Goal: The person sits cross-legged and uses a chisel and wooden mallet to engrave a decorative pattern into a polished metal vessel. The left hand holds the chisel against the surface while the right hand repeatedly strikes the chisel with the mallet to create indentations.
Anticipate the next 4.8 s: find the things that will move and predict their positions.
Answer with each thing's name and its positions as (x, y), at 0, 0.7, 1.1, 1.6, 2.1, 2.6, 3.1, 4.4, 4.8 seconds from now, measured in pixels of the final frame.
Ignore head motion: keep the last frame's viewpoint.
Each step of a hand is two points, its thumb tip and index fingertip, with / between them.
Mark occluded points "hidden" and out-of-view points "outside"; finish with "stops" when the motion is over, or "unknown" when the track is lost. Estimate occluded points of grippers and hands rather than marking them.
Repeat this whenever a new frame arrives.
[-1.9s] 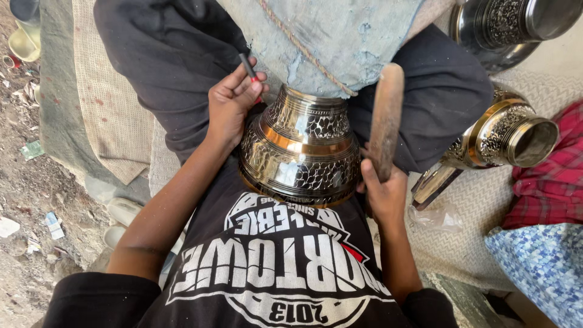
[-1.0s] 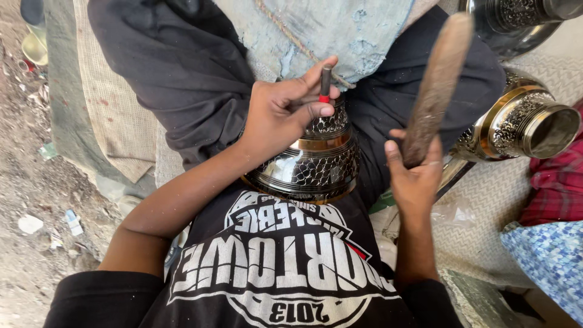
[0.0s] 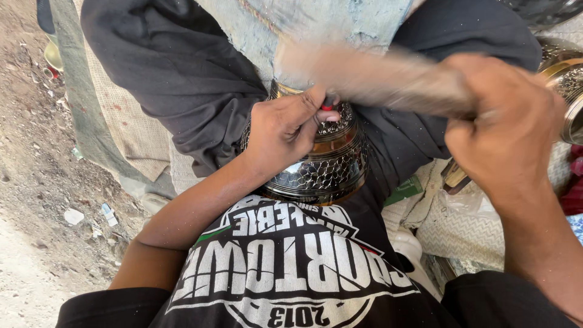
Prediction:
wooden mallet stick: (383, 80) (378, 71) (363, 68) (387, 52) (373, 55) (357, 62) (424, 35) (424, 18) (395, 25)
left hand: (318, 111)/(333, 77) (314, 110)/(332, 82) (320, 110)/(334, 81) (319, 118)/(335, 76) (315, 119)/(331, 76) (321, 115)/(330, 91) (320, 116)/(330, 95) (326, 121)/(319, 85) (319, 119)/(321, 85)
right hand: (447, 97)/(447, 68) (457, 114)/(439, 86) (448, 101)/(432, 84) (465, 102)/(453, 71) (416, 89)/(421, 62) (428, 95)/(417, 69) (420, 93)/(412, 66) (407, 76)/(401, 37) (433, 79)/(417, 53)

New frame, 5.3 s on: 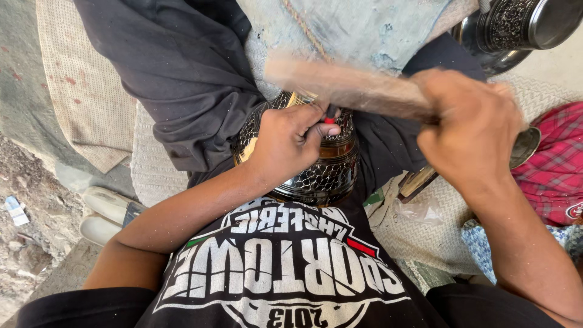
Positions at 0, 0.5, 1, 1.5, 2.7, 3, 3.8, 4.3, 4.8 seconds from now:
steel chisel with red band: (330, 119) (333, 118) (332, 117) (329, 119) (352, 122) (348, 122) (348, 124) stops
wooden mallet stick: (355, 87) (354, 74) (385, 38) (433, 33) (419, 113) (413, 116) (413, 121) (374, 124) (424, 133)
left hand: (327, 125)/(333, 103) (321, 124)/(333, 105) (328, 124)/(333, 104) (330, 128)/(331, 109) (331, 122)/(379, 99) (332, 127)/(370, 106) (338, 132)/(369, 110) (334, 131)/(349, 125) (329, 129)/(360, 119)
right hand: (428, 104)/(420, 83) (420, 102)/(411, 74) (426, 98)/(414, 74) (427, 77)/(432, 44) (385, 146)/(412, 136) (380, 148)/(401, 135) (378, 158)/(402, 143) (372, 159)/(392, 146) (380, 161)/(399, 151)

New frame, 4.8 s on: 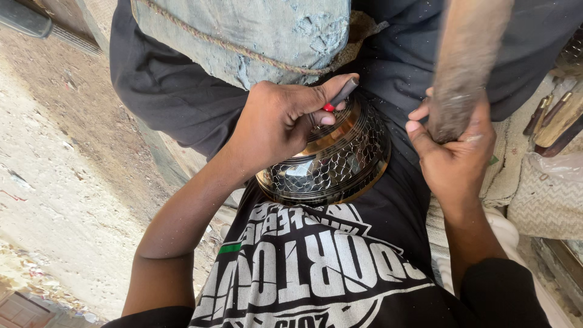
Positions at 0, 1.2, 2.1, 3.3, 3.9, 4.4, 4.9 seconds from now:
steel chisel with red band: (332, 106) (337, 103) (311, 112) (318, 116) (316, 115) (315, 111) (312, 113)
wooden mallet stick: (466, 62) (518, 82) (466, 32) (402, 44) (401, 39) (469, 24) (346, 61)
left hand: (319, 115)/(344, 92) (322, 114)/(357, 73) (318, 125)/(316, 85) (320, 129)/(329, 84) (312, 124)/(325, 87) (311, 121)/(321, 83) (316, 121)/(320, 80)
right hand: (416, 122)/(432, 102) (432, 111)/(469, 83) (424, 116)/(441, 96) (393, 89)/(405, 63) (394, 97)/(403, 72) (391, 80)/(406, 48) (394, 82)/(401, 54)

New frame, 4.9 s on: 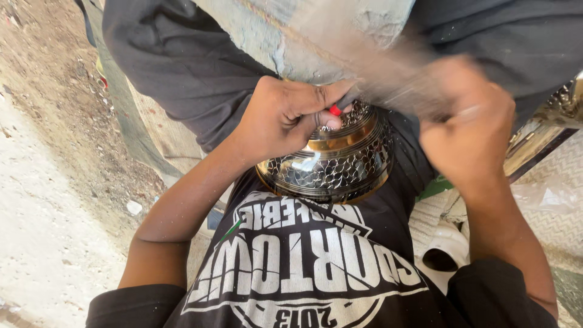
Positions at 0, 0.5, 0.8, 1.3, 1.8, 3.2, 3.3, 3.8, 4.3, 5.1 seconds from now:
steel chisel with red band: (337, 109) (335, 109) (335, 104) (337, 101) (334, 103) (340, 107) (340, 107) (338, 106) (325, 108) (320, 108)
wooden mallet stick: (378, 66) (396, 77) (413, 60) (370, 61) (385, 55) outside (390, 67) (406, 47) (431, 34) (403, 63)
left hand: (335, 118)/(357, 78) (316, 112)/(356, 82) (325, 114)/(341, 72) (322, 111)/(346, 66) (336, 116)/(344, 71) (326, 112)/(362, 76) (333, 116)/(363, 77) (331, 115)/(359, 79) (326, 117)/(346, 80) (323, 126)/(343, 81)
right hand: (419, 96)/(435, 70) (428, 118)/(436, 89) (464, 89)/(462, 68) (433, 71)/(443, 44) (458, 92)/(451, 62) (425, 99)/(441, 70) (428, 102)/(434, 78) (412, 94)/(425, 73) (440, 92)/(455, 64) (439, 113)/(444, 86)

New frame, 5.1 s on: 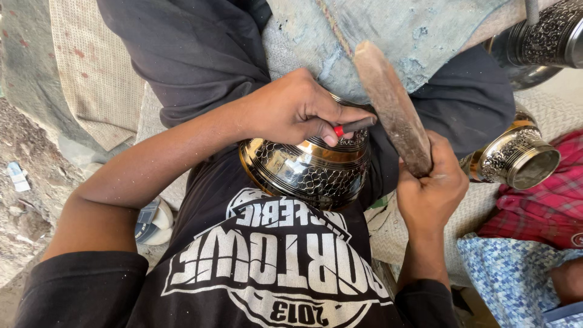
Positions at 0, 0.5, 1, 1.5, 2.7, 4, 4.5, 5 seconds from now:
steel chisel with red band: (343, 130) (336, 123) (336, 121) (328, 113) (325, 108) (321, 103) stops
wooden mallet stick: (394, 110) (397, 117) (452, 101) (430, 90) (551, 109) (490, 75) (471, 59) (420, 72)
left hand: (338, 146)/(375, 116) (328, 141)/(361, 110) (329, 142)/(361, 110) (320, 137)/(356, 96) (318, 132)/(354, 91) (315, 123)/(349, 91) (315, 122)/(344, 81) (318, 119)/(345, 79)
right hand: (408, 156)/(419, 138) (401, 147)/(420, 127) (408, 139)/(430, 125) (423, 145)/(434, 120) (412, 130)/(446, 111) (420, 141)/(433, 113) (447, 119)/(472, 95) (425, 117)/(446, 85)

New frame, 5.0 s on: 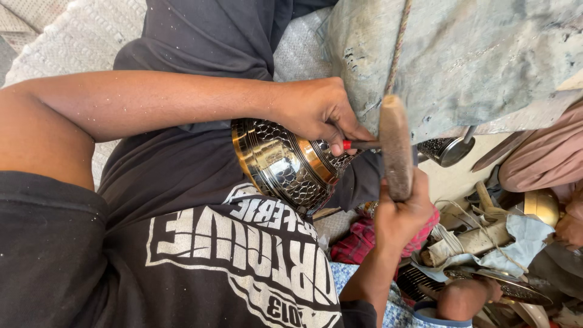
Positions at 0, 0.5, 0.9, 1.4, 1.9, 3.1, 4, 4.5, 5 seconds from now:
steel chisel with red band: (351, 145) (350, 144) (348, 137) (349, 136) (346, 136) (341, 160) (345, 162) stops
wooden mallet stick: (396, 149) (436, 161) (408, 159) (447, 153) (483, 166) (399, 171) (408, 170) (371, 168) (387, 165)
left hand: (339, 157)/(377, 142) (338, 157)/(376, 142) (336, 149)/(373, 137) (338, 150)/(373, 132) (335, 144)/(367, 128) (332, 157)/(364, 158) (333, 162)/(370, 158) stops
right hand: (385, 178)/(410, 167) (388, 187)/(410, 173) (397, 195)/(415, 181) (396, 182)/(431, 167) (397, 184)/(428, 169) (362, 182)/(390, 184) (384, 189)/(400, 182) (386, 197)/(398, 192) (387, 199)/(400, 196)

